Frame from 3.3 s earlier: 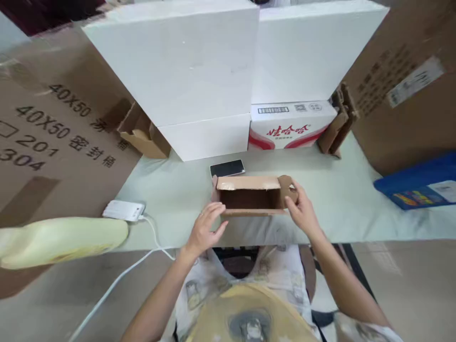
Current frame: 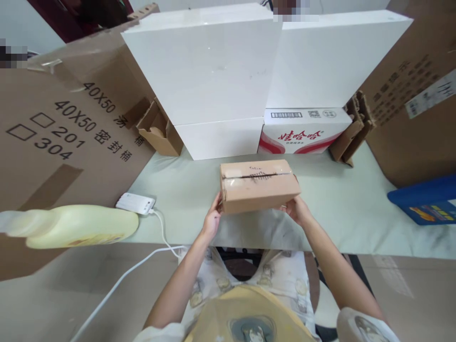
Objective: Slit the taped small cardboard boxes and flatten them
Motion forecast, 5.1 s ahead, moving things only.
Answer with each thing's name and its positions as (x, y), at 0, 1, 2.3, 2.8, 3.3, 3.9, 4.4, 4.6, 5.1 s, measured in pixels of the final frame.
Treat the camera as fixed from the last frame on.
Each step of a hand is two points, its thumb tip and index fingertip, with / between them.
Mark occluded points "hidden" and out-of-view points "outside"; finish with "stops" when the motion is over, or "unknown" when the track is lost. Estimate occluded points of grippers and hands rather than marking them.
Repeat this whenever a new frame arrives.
small brown cardboard box: (259, 186) (262, 185) (258, 199) (254, 201) stops
white utility knife: (299, 201) (299, 201) (299, 201) (299, 201) (299, 201) (298, 182) (280, 194) (282, 192) (302, 185)

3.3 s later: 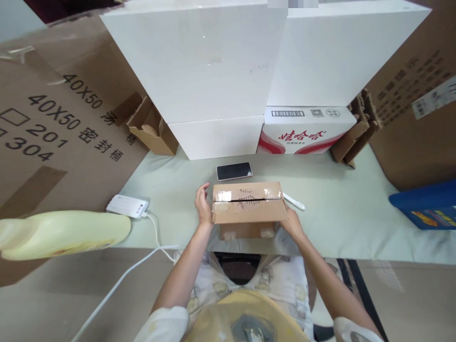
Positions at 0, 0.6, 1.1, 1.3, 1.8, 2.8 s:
small brown cardboard box: (249, 208) (250, 209) (250, 208) (251, 207) (251, 207) (255, 218)
white utility knife: (294, 201) (298, 186) (281, 199) (283, 198) (304, 191) (298, 201)
left hand: (206, 186)/(210, 183) (225, 211)/(222, 194) (225, 210)/(222, 193) (225, 211)/(222, 193) (223, 210)/(224, 195) (236, 235)/(232, 237)
right hand: (273, 210)/(275, 211) (298, 192)/(297, 195) (290, 196)/(296, 205) (288, 196)/(298, 206) (306, 194)/(308, 198) (270, 187)/(269, 191)

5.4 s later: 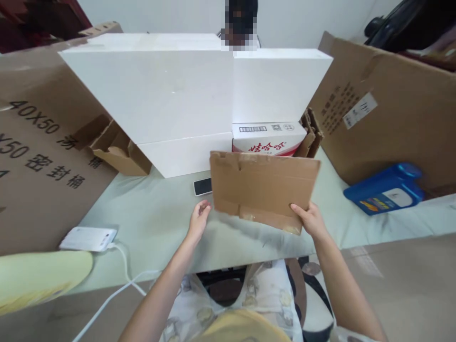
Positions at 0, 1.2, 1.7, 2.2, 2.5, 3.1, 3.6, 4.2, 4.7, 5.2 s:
small brown cardboard box: (262, 190) (315, 133) (308, 140) (303, 141) (301, 131) (298, 136) hidden hidden hidden hidden
small brown cardboard box: (121, 152) (121, 152) (121, 152) (121, 152) (121, 152) (121, 152) (121, 152) (112, 151) (109, 169) (95, 174)
left hand: (210, 202)/(209, 200) (224, 206)/(223, 208) (239, 204)/(238, 209) (278, 196)/(279, 188) (295, 183)/(288, 169) (289, 182)/(286, 172) (255, 187)/(253, 182) (149, 164)/(134, 156) (117, 184)/(116, 185) (70, 199)/(67, 193)
right hand: (298, 203)/(301, 203) (311, 139)/(316, 138) (303, 144)/(306, 144) (299, 150)/(303, 147) (294, 142)/(297, 140) (293, 142)/(297, 140) (262, 197)/(263, 192) (234, 195)/(235, 194) (236, 190)/(237, 191) (237, 190)/(240, 186)

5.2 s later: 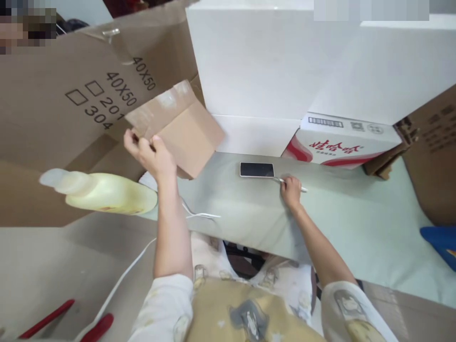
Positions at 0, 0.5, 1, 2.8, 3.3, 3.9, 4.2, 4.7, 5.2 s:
small brown cardboard box: (178, 128) (262, 179) (274, 191) (284, 197) (280, 201) (279, 202) (278, 203) (293, 226) (273, 206)
left hand: (157, 144)/(157, 139) (231, 166)/(231, 165) (232, 198)/(226, 191) (235, 187)/(243, 187) (246, 219)/(248, 202) (252, 210)/(253, 195) (252, 219)/(255, 194) unknown
right hand: (279, 180)/(282, 177) (310, 181)/(294, 178) (303, 199)/(295, 195) (330, 206)/(308, 203) (301, 205)/(309, 185) (301, 206)/(298, 194) (303, 205)/(298, 193) (318, 190)/(301, 188) unknown

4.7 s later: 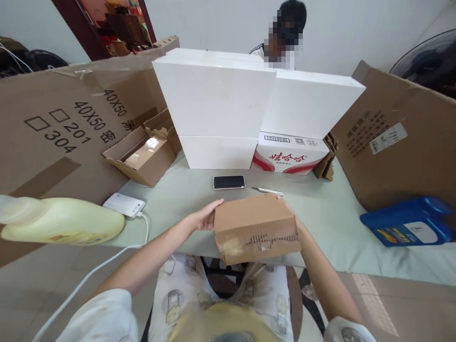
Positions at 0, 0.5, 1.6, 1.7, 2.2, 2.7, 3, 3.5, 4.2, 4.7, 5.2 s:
small brown cardboard box: (256, 229) (242, 216) (243, 215) (243, 216) (240, 215) (243, 216) (242, 215) (243, 215) (242, 214) (243, 218) (244, 223)
white utility knife: (269, 191) (269, 191) (260, 202) (250, 207) (230, 212) (249, 199) (261, 190) (265, 187) (274, 201) stops

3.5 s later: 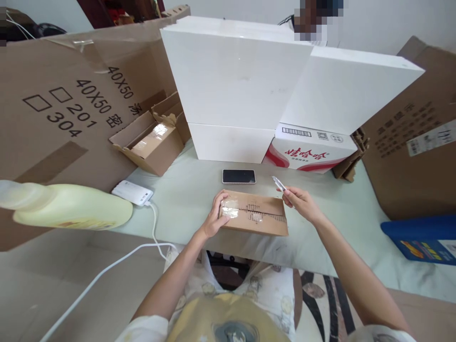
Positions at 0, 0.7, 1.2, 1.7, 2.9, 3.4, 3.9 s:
small brown cardboard box: (254, 214) (253, 213) (254, 217) (255, 223) (274, 206) (260, 186) (260, 193)
white utility knife: (281, 185) (287, 198) stops
left hand: (228, 217)/(226, 195) (221, 203)/(227, 194) (234, 212)/(228, 192) (232, 216)/(224, 182) (243, 229)/(240, 195) (221, 189)/(222, 190) (226, 196)/(229, 198)
right hand: (284, 188)/(279, 195) (272, 230)/(271, 215) (278, 238)/(271, 233) (269, 229)/(268, 217) unknown

